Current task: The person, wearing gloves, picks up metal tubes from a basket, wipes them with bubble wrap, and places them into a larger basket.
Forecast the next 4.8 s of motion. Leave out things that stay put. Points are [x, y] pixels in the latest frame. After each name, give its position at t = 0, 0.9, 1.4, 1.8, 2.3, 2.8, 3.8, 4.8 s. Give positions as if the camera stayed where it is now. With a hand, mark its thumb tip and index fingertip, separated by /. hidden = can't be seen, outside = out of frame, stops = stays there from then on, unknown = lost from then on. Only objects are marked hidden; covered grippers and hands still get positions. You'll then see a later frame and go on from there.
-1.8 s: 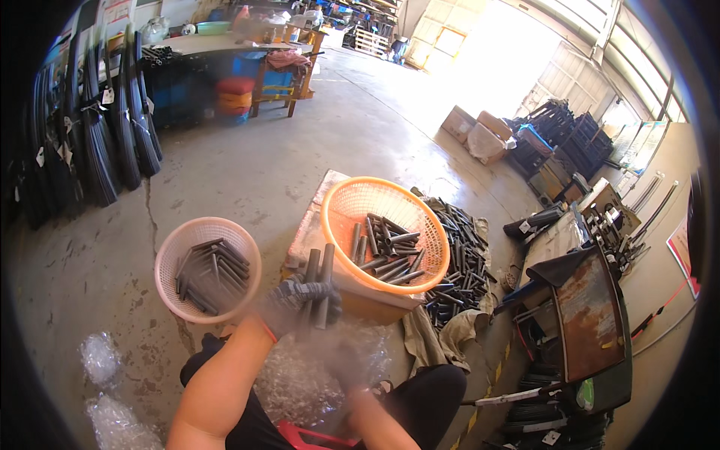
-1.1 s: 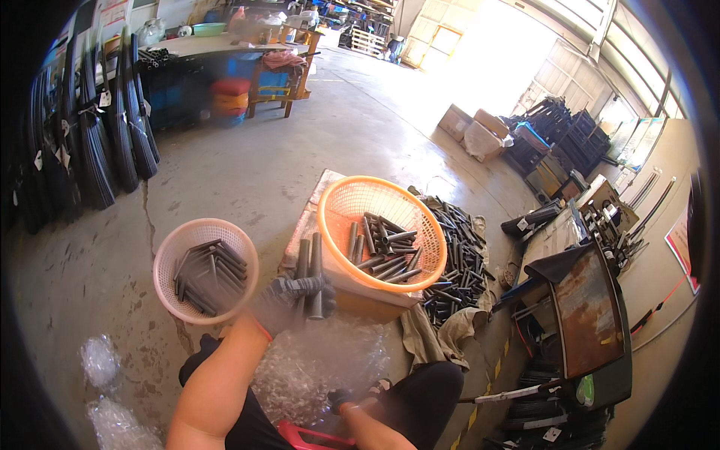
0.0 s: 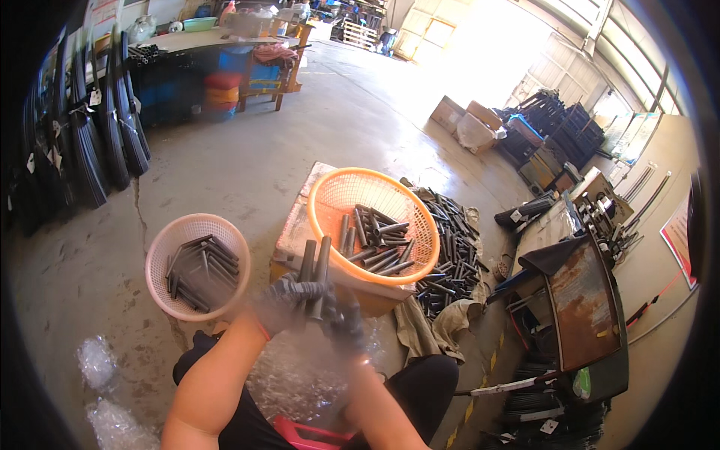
black metal tube: [304, 281] [303, 276] [298, 265] [302, 265] [298, 261] [303, 263] [310, 278] [305, 273]
black metal tube: [319, 278] [318, 273] [313, 262] [317, 264] [311, 258] [318, 258] [329, 272] [325, 263]
left hand: [319, 286]/[327, 287] [319, 284]/[327, 287] [314, 280]/[322, 278] [316, 282]/[326, 281] [312, 280]/[319, 279] [317, 284]/[325, 279] [324, 310]/[331, 301] [318, 306]/[325, 300]
right hand: [334, 310]/[330, 300] [322, 298]/[312, 283] [322, 387]/[329, 383] [319, 295]/[314, 286] [331, 398]/[331, 389] [296, 306]/[295, 302] [304, 341]/[300, 329] [322, 374]/[320, 369]

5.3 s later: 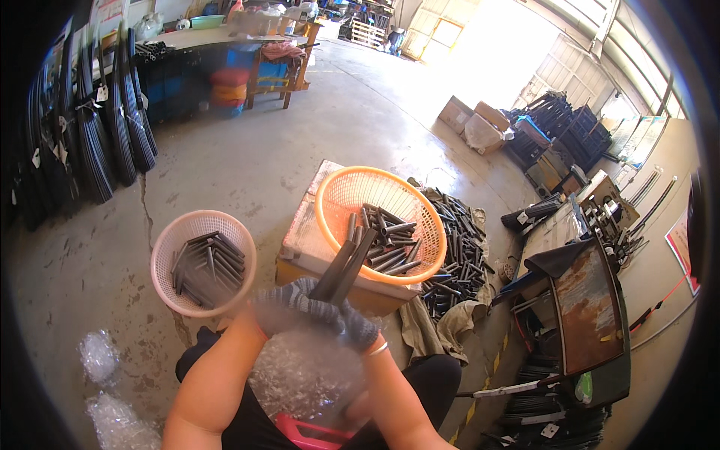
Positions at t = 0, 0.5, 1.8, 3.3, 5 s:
black metal tube: [330, 278] [318, 272] [327, 307] [244, 262] [264, 276]
black metal tube: [351, 270] [337, 265] [346, 317] [231, 216] hidden
left hand: [341, 318]/[348, 311] [328, 307]/[332, 303] [319, 338]/[320, 324] [252, 228]/[259, 230] [277, 296]/[275, 295]
right hand: [328, 309]/[310, 298] [331, 384]/[331, 377] [326, 381]/[332, 369] [316, 361]/[318, 361] [449, 310]/[440, 278]

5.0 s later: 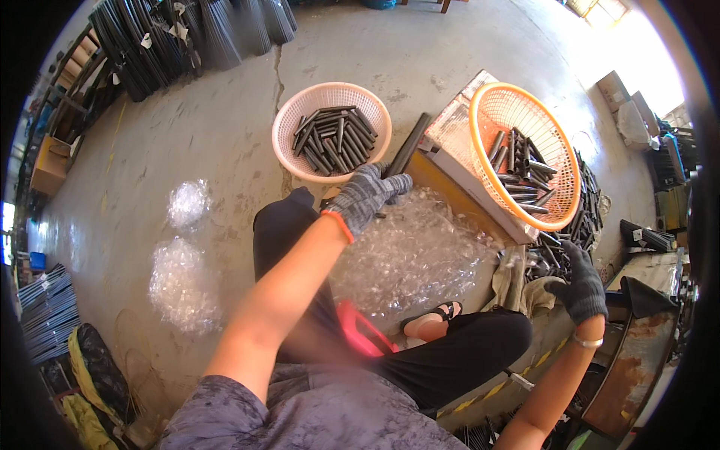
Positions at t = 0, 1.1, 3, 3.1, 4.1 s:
black metal tube: [402, 157] [345, 145] [399, 263] [397, 273] [415, 271]
black metal tube: hidden [387, 228] [446, 267] [445, 281] hidden
left hand: [408, 182]/[404, 181] [371, 176]/[365, 165] [412, 254]/[426, 245] [410, 264]/[425, 259] [425, 290]/[429, 283]
right hand: [556, 278]/[564, 241] [395, 226]/[397, 222] [410, 288]/[405, 282] [407, 302]/[402, 299] [639, 272]/[641, 239]

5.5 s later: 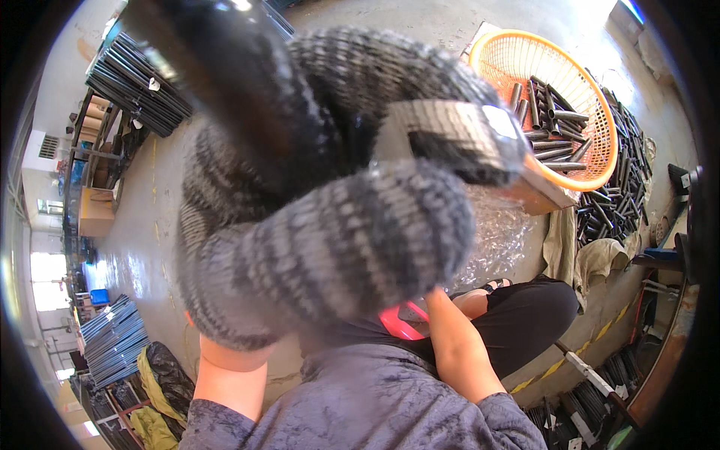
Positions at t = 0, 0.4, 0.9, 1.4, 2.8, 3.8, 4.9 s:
black metal tube: [259, 101] [438, 166] [381, 218] [394, 279] [298, 231] [288, 218] [364, 228]
black metal tube: hidden [452, 266] [509, 276] [418, 242] [288, 181] [270, 168] [349, 185]
left hand: [444, 140]/[455, 106] [452, 177]/[455, 150] [398, 233]/[401, 207] [421, 263]/[430, 249] [294, 190]/[311, 168] [278, 171]/[295, 159] [350, 184]/[368, 181]
right hand: [408, 262]/[412, 251] [472, 243]/[475, 246] [545, 271]/[555, 261] [457, 277]/[457, 262] [376, 291]/[379, 253] [408, 272]/[403, 263] [436, 286]/[445, 263]

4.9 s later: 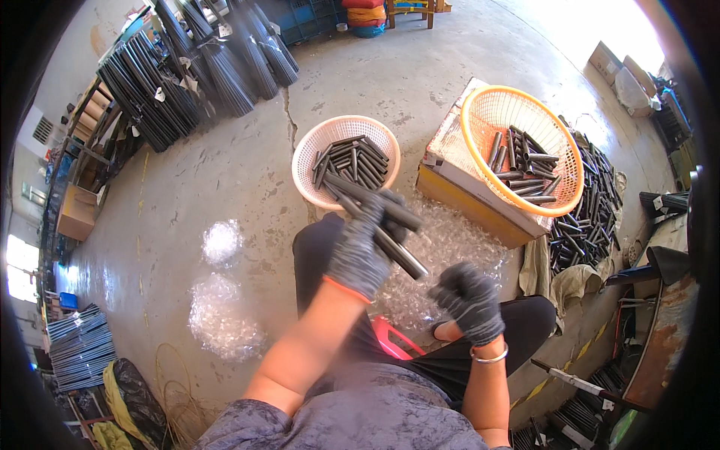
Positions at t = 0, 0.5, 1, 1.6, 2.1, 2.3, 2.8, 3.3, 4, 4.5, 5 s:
black metal tube: [382, 238] [401, 238] hidden hidden hidden hidden hidden hidden hidden hidden hidden
black metal tube: [372, 201] [404, 230] hidden hidden hidden hidden hidden hidden hidden hidden hidden
pair of black metal tubes: [498, 155] [498, 155] [498, 155] [498, 155] [498, 155] [497, 154] [520, 140] [473, 218] [437, 253] [438, 282] [424, 291]
left hand: [375, 200]/[387, 200] [419, 238]/[419, 238] [362, 158]/[363, 159] [392, 170]/[394, 164] [392, 202]/[393, 185] [393, 201]/[392, 185] [394, 199]/[393, 182] [427, 203]/[430, 186] [429, 242]/[434, 209] [422, 303]/[437, 272] [427, 316]/[441, 298]
right hand: [436, 295]/[443, 274] [458, 293]/[459, 280] [500, 297]/[504, 285] [535, 259]/[542, 234] [509, 168]/[515, 157] [486, 165]/[501, 138] [511, 143]/[515, 136] [475, 234]/[460, 220] [433, 280]/[428, 272] [454, 291]/[453, 275] [551, 239]/[547, 230]

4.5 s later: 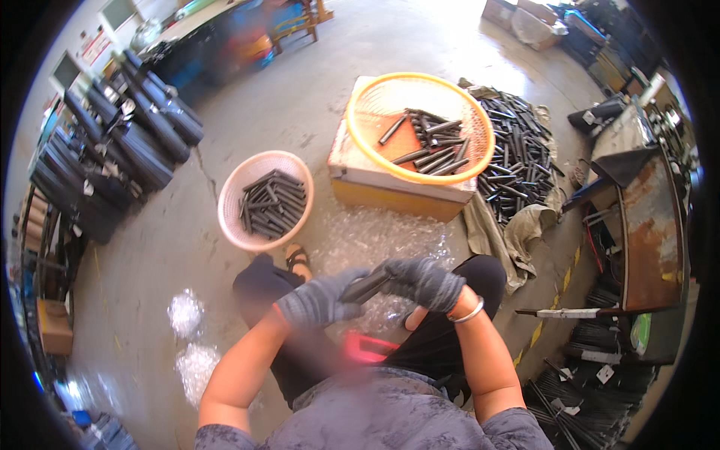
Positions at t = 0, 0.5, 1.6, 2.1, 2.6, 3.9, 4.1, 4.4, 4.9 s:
pair of black metal tubes: [367, 286] [355, 299] [333, 308] [316, 305] [296, 323] [270, 316] [281, 313] [304, 312] [298, 308]
left hand: [361, 310]/[365, 277] [366, 320]/[375, 299] [337, 332]/[353, 304] [316, 292]/[337, 255] [311, 292]/[322, 279] [282, 295]/[290, 278] [293, 289]/[301, 278] [315, 300]/[328, 279] [310, 300]/[318, 283]
right hand: [385, 289]/[380, 275] [465, 205]/[457, 199] [377, 284]/[373, 277] [387, 257]/[386, 260] [377, 265]/[381, 217] [453, 234]/[459, 226] [432, 232]/[434, 201] [354, 287]/[351, 277] [437, 226]/[431, 201]

